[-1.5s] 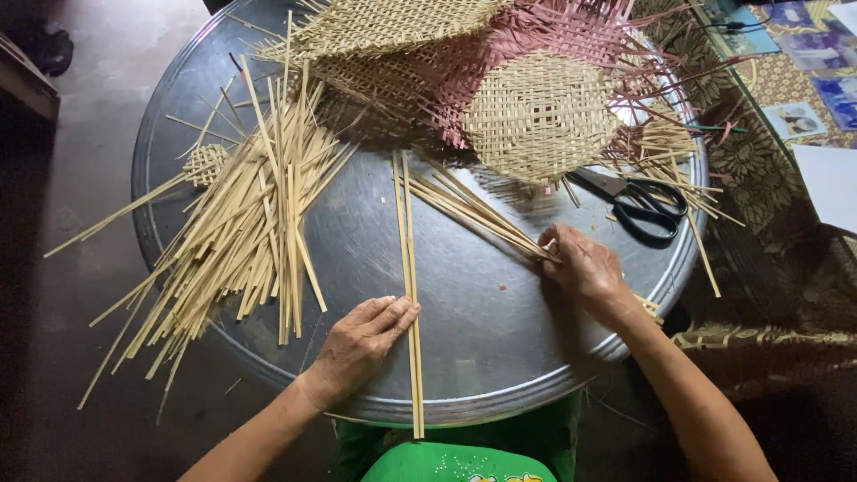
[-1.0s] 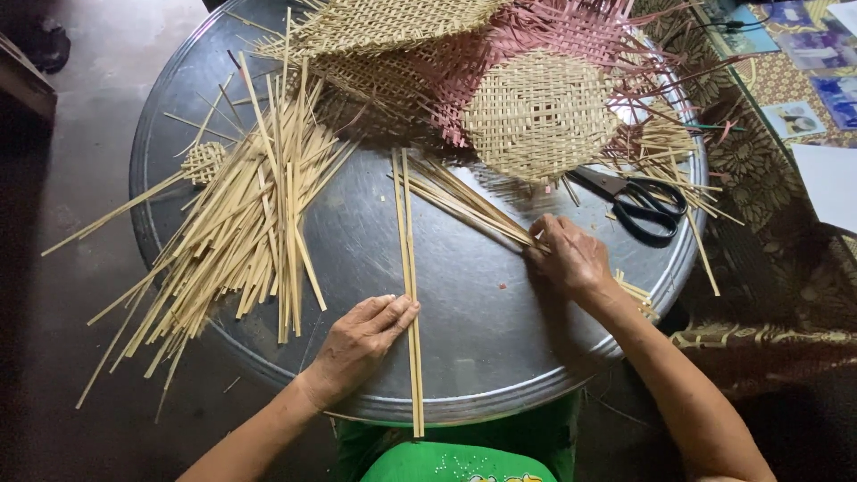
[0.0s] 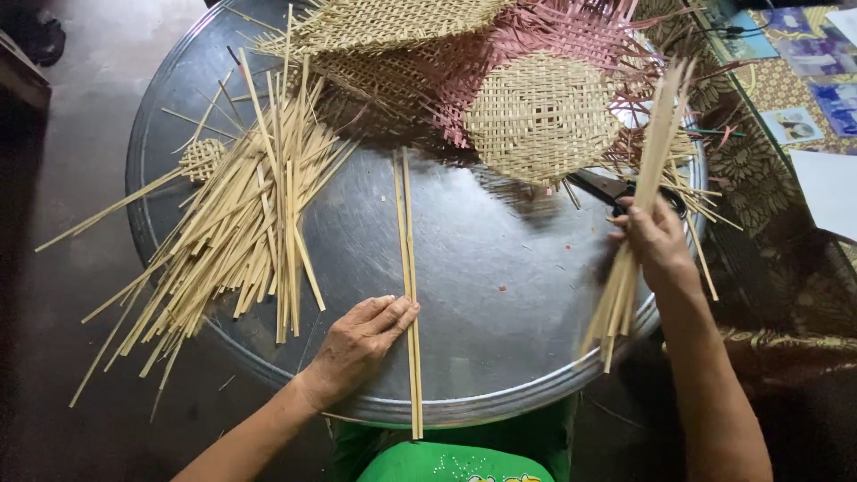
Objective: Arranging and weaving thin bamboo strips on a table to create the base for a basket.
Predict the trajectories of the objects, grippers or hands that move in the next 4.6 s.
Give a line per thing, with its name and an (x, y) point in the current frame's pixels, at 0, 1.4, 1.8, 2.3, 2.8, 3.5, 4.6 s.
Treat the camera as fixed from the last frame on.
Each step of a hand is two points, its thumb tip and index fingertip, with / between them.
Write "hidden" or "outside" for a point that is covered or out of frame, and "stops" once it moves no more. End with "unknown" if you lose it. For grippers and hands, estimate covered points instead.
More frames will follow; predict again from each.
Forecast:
small bundle of bamboo strips: (641, 214) (583, 239) stops
pair of bamboo strips: (411, 295) (407, 296) (407, 294) (412, 296) (442, 308) stops
single bamboo strip: hidden hidden (404, 204) (400, 208) (426, 199) (430, 149) (447, 266)
left hand: (393, 321)/(417, 305) (390, 324)/(414, 310) (391, 322)/(414, 309) (402, 331)/(416, 313) (433, 338)/(449, 324) stops
right hand: (633, 208)/(625, 198) (581, 219)/(576, 207) (405, 209)/(415, 212) (402, 222)/(411, 209) (417, 204)/(436, 195) (428, 158)/(421, 156) (450, 271)/(453, 266)

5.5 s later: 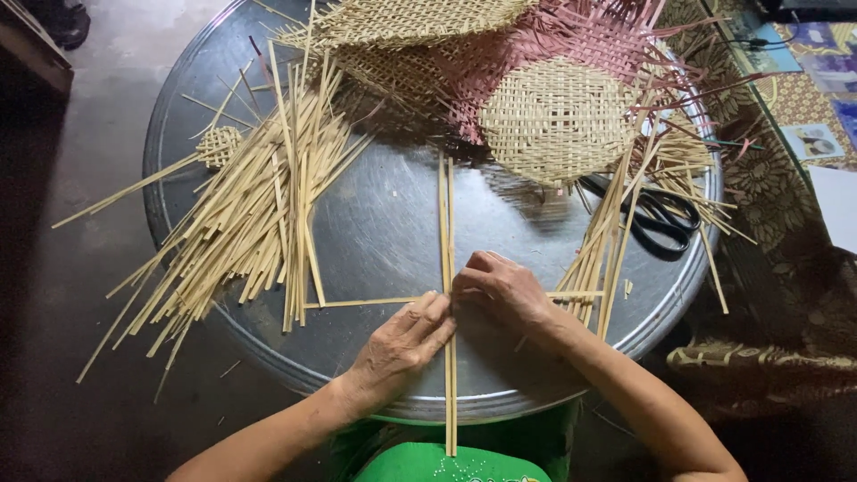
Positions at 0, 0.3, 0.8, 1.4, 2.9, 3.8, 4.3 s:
single bamboo strip: hidden hidden hidden hidden (486, 166) (454, 126) (451, 154)
right hand: (458, 295)/(458, 290) (480, 282)/(476, 281) (474, 299)/(473, 295) (606, 243)/(622, 240) (495, 179)/(483, 184) (460, 137)/(451, 140) (455, 185)/(450, 170)

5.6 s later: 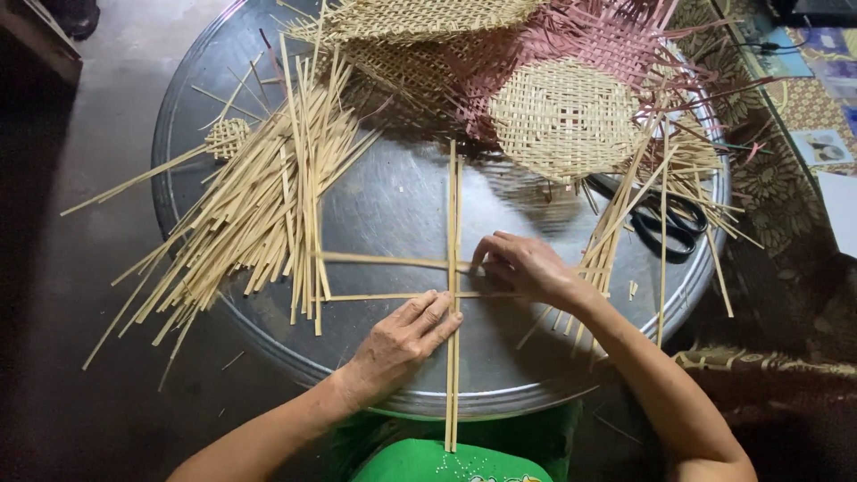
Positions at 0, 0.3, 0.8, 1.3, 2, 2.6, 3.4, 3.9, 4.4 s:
single bamboo strip: (462, 266) (458, 286) stops
single bamboo strip: hidden hidden hidden hidden hidden hidden (805, 276) (727, 209) (528, 204)
right hand: (486, 266)/(479, 265) (483, 284)/(477, 278) (482, 296)/(473, 285) (481, 302)/(458, 287) (478, 311)/(459, 298) (635, 264)/(653, 239) (806, 285)/(797, 282) (735, 237)/(731, 212) (532, 219)/(520, 213)

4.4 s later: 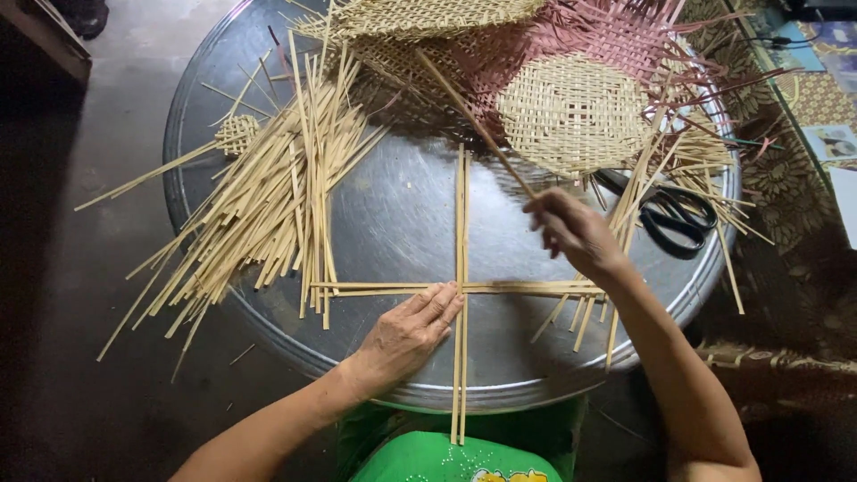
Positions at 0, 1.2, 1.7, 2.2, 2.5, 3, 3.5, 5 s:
single bamboo strip: (536, 199) (463, 188) (474, 261) (472, 281) stops
left hand: (453, 327)/(467, 297) (452, 328)/(464, 301) (451, 330)/(465, 300) (448, 328)/(464, 298) (448, 323)/(461, 297) (450, 327)/(465, 298) (452, 327)/(468, 297) (441, 329)/(441, 328)
right hand: (539, 214)/(527, 209) (473, 195)/(453, 194) (488, 262)/(483, 251) (486, 284)/(490, 277) (490, 287)/(488, 281) (491, 281)/(490, 277) (488, 278)/(489, 273) (341, 246)/(317, 247)

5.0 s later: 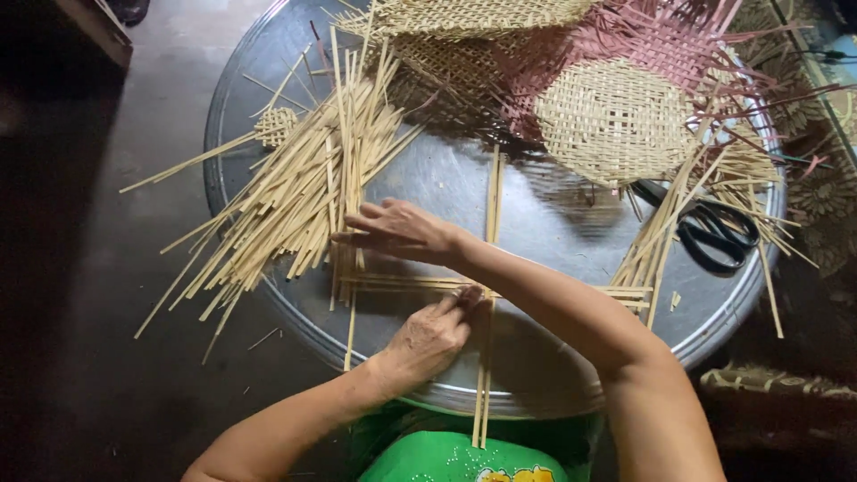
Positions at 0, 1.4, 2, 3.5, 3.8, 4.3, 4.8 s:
large pile of bamboo strips: (303, 194) (292, 178) stops
left hand: (466, 329)/(466, 329) (477, 329)/(493, 300) (478, 327)/(493, 300) (443, 342)/(444, 351) (467, 327)/(476, 319) (479, 329)/(495, 300) (477, 328)/(492, 301)
right hand: (370, 240)/(347, 239) (522, 286)/(526, 277) (519, 286)/(523, 278) (353, 279)/(334, 268) (382, 262)/(363, 254) (518, 290)/(526, 280) (513, 288)/(517, 278)

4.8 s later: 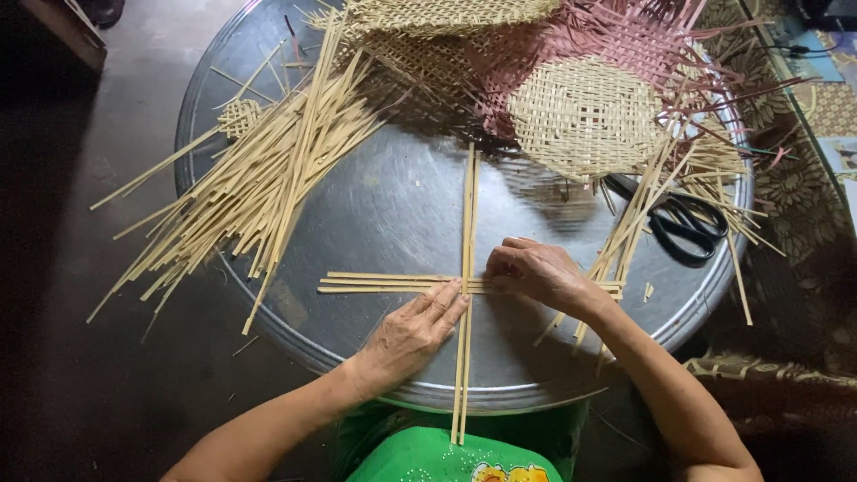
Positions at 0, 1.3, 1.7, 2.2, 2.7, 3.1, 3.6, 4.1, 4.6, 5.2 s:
small bundle of bamboo strips: (629, 233) (629, 233) (629, 233) (629, 233) (629, 233) (629, 233) (629, 233) (629, 233) (631, 249) (643, 252)
right hand: (489, 285)/(493, 275) (469, 284)/(477, 272) (489, 274)/(489, 271) (483, 334)/(473, 329) (476, 347)/(467, 332) (468, 352)/(468, 334) (506, 259)/(506, 256) (624, 240)/(627, 222) (606, 236)/(650, 190) (626, 234)/(658, 188)

